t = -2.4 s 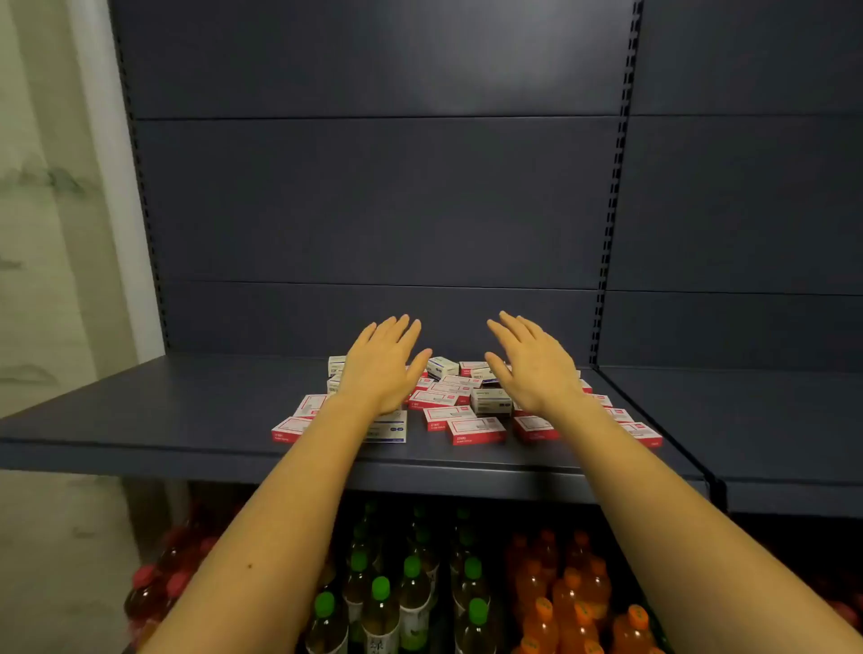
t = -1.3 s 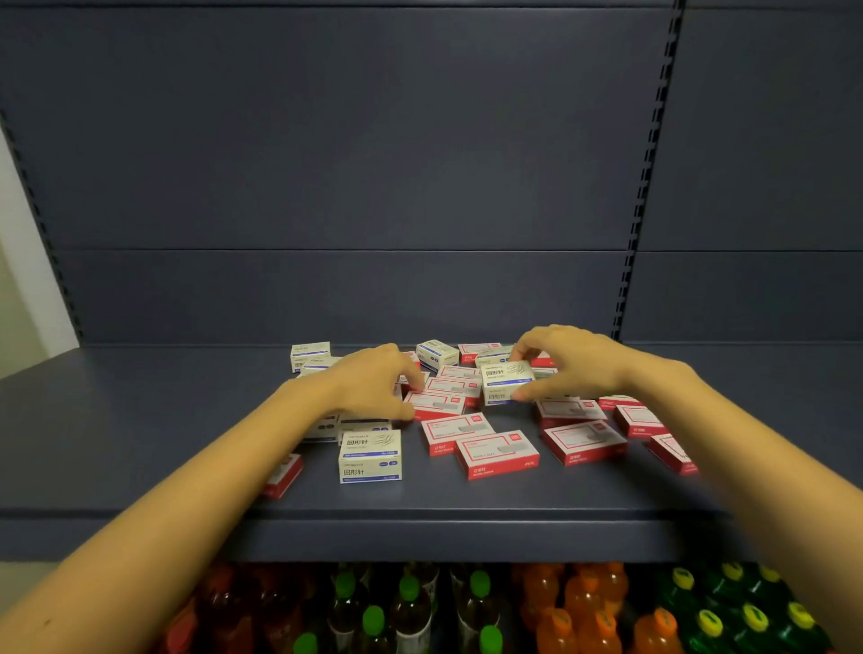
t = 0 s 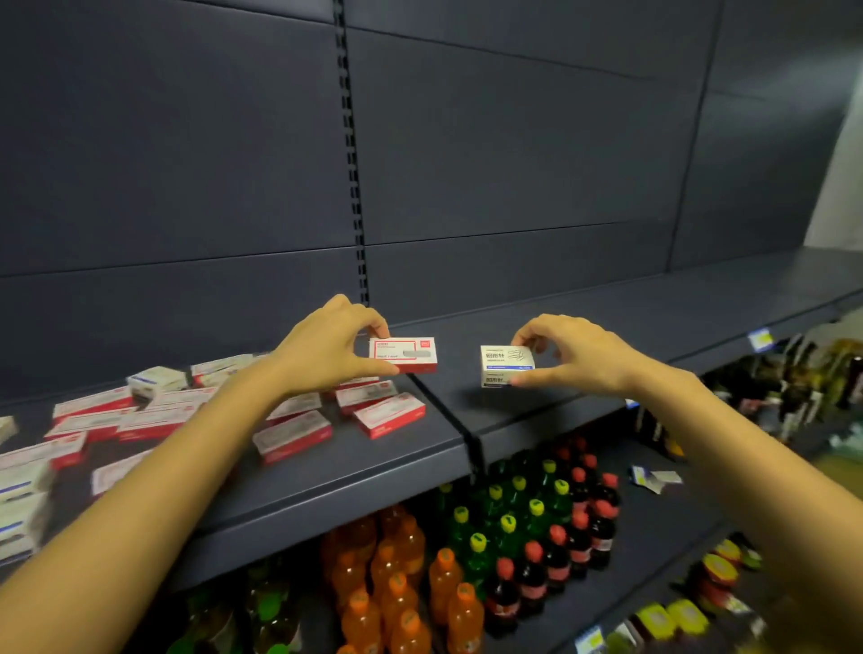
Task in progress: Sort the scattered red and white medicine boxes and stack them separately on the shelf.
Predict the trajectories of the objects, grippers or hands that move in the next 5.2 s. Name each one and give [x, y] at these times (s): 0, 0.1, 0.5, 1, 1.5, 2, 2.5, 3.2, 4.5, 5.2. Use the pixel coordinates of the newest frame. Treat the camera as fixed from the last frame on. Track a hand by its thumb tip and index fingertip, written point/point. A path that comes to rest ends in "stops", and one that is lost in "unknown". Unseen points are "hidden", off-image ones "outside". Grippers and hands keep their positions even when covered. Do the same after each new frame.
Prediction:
white and blue medicine box: [507, 365] [554, 364] [682, 351] [610, 343] [595, 351] stops
red and white medicine box: [403, 355] [454, 353] [578, 353] [577, 309] [653, 299] [719, 309] [718, 321] stops
red and white medicine box: [293, 434] [293, 434] [293, 434] [293, 434] [293, 434] [293, 434] [293, 434] hidden [296, 432] [449, 362]
red and white medicine box: [390, 414] [390, 414] [390, 414] [390, 414] [390, 414] [390, 414] [390, 414] [390, 414] [395, 362] [553, 369]
left hand: [399, 366]/[390, 335] [449, 364]/[436, 333] [570, 364]/[546, 336] [568, 318]/[545, 299] [645, 306]/[622, 290] [715, 316]/[687, 308] [650, 288]/[630, 283] [490, 399]/[454, 383] [289, 446]/[276, 425] [442, 377]/[428, 352]
right hand: [508, 378]/[508, 348] [556, 377]/[554, 347] [684, 365]/[679, 339] [618, 349]/[604, 331] [695, 293]/[676, 287] [749, 285]/[729, 282] [691, 289]/[669, 284] [556, 348]/[527, 339] [406, 368]/[397, 348] [567, 374]/[561, 353]

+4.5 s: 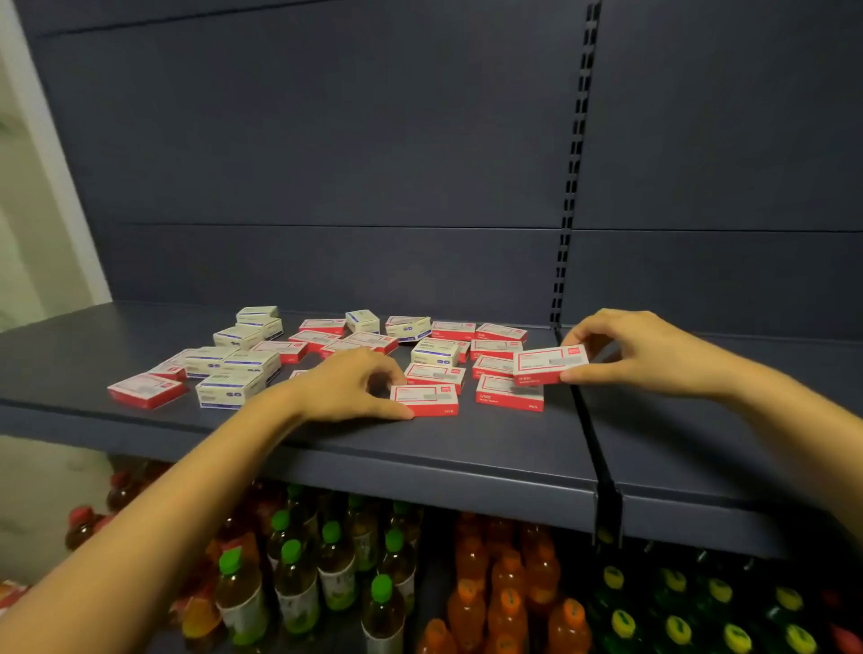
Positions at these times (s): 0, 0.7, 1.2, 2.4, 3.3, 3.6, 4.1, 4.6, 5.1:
red and white medicine box: [423, 399] [607, 385] outside outside outside outside stops
red and white medicine box: [550, 364] [812, 457] outside outside outside stops
left hand: [414, 409]/[415, 386] [595, 401]/[591, 364] outside outside outside outside [686, 559]/[612, 501] [487, 462]/[455, 428] [430, 358]/[421, 345]
right hand: [557, 374]/[557, 350] [830, 476]/[832, 436] outside outside outside outside [808, 472]/[750, 424] [562, 420]/[557, 381] [524, 391]/[542, 366]

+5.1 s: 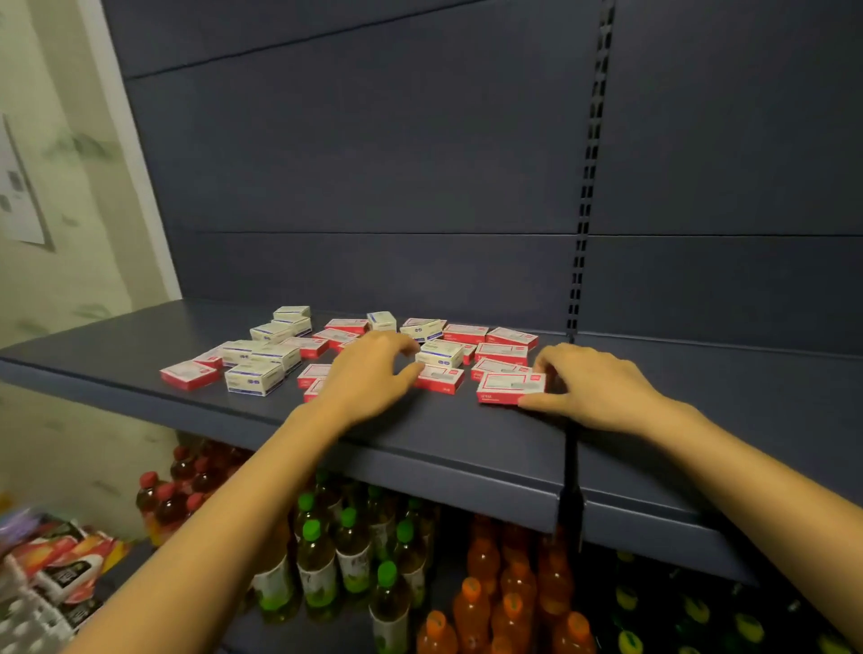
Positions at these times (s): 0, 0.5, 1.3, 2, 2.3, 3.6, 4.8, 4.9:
white and blue medicine box: [440, 353] [440, 353] [647, 376] outside stops
red and white medicine box: [511, 387] [530, 368] [807, 417] outside hidden outside stops
left hand: [422, 358]/[418, 346] [433, 358]/[449, 342] [650, 383]/[665, 347] outside outside outside [435, 426]/[412, 397] [418, 399]/[398, 376]
right hand: [511, 394]/[536, 372] [526, 379]/[556, 358] [811, 435]/[857, 418] outside unknown

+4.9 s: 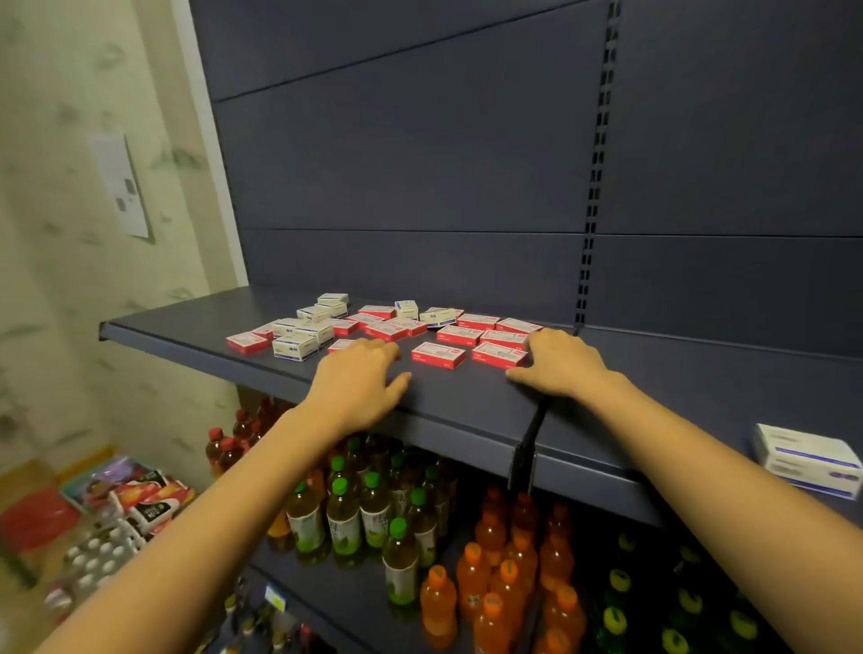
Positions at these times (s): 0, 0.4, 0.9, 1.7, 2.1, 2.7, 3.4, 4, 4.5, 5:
red and white medicine box: [438, 355] [438, 355] [435, 348] [728, 385] outside hidden outside outside stops
red and white medicine box: [499, 355] [499, 353] [544, 335] outside hidden hidden hidden outside stops
left hand: [412, 365]/[400, 347] [422, 339]/[419, 324] [426, 354]/[443, 338] [713, 402]/[734, 349] outside outside outside outside [785, 529]/[700, 470] [389, 479]/[372, 435]
right hand: [504, 367]/[527, 355] [498, 357]/[526, 352] [540, 340]/[565, 327] outside unknown

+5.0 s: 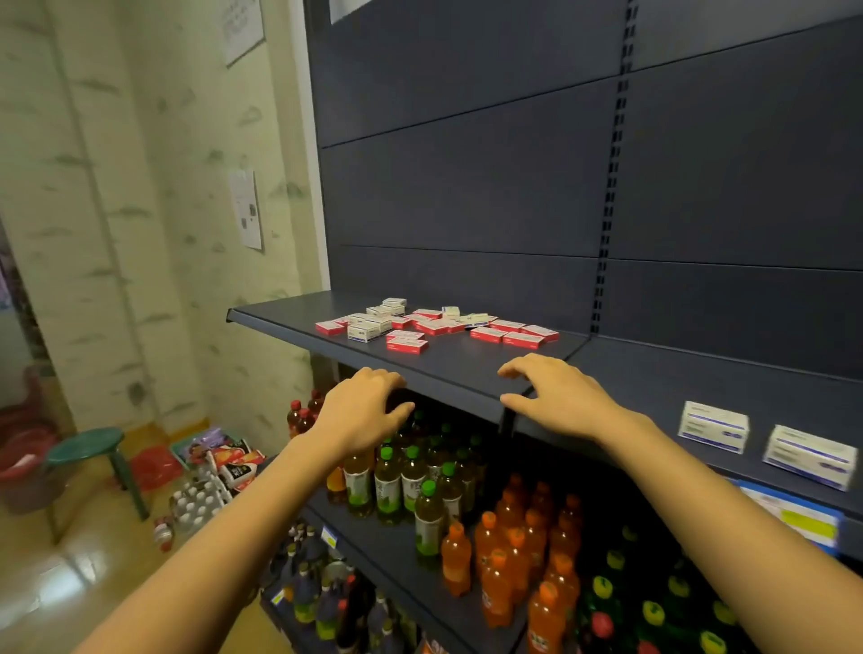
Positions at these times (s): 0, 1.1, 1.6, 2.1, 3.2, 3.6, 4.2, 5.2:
red and white medicine box: [405, 336] [397, 330] [417, 329] [517, 335] outside outside outside outside
red and white medicine box: [406, 345] [430, 331] [480, 329] [569, 371] outside outside outside hidden
left hand: [415, 398]/[409, 376] [383, 322]/[393, 316] [412, 333]/[423, 321] [507, 341]/[525, 322] outside outside outside [651, 434]/[621, 405]
right hand: [498, 388]/[493, 362] [428, 335]/[445, 332] [475, 334]/[497, 327] [562, 377]/[594, 368] unknown

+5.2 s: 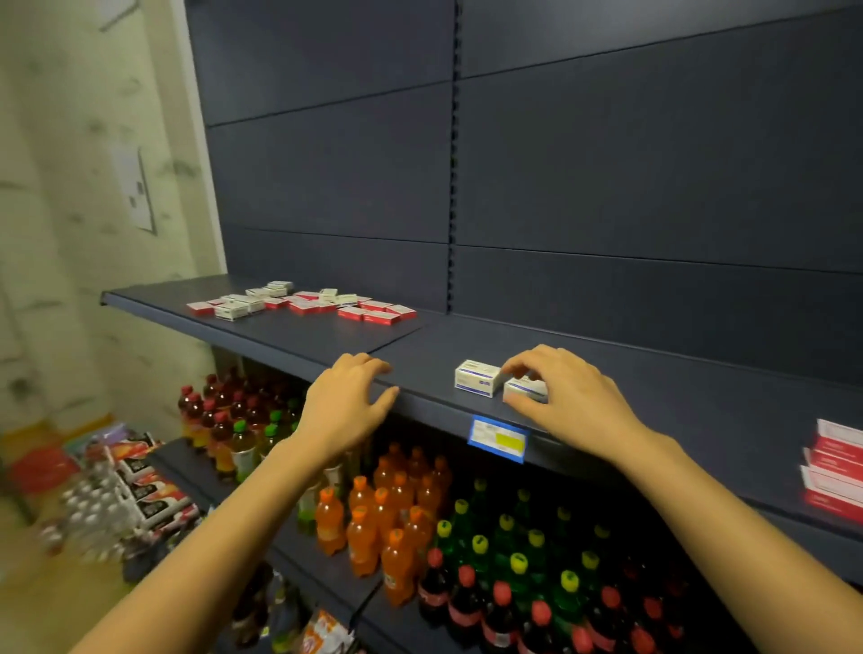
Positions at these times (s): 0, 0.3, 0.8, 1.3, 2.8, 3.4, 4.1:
red and white medicine box: [353, 313] [353, 313] [353, 313] [353, 313] [376, 299] [503, 363] [814, 476]
red and white medicine box: [382, 317] [382, 317] [382, 317] [380, 316] [399, 321] [554, 414] outside
left hand: [401, 381]/[392, 360] [293, 357]/[292, 340] [262, 337]/[266, 326] [302, 308]/[309, 302] [371, 306]/[386, 290] [491, 373]/[517, 343] [804, 488]/[808, 453]
right hand: [501, 385]/[496, 366] [376, 350]/[378, 334] [334, 331]/[341, 319] [376, 320]/[393, 306] [398, 327]/[420, 312] [562, 433]/[604, 402] outside

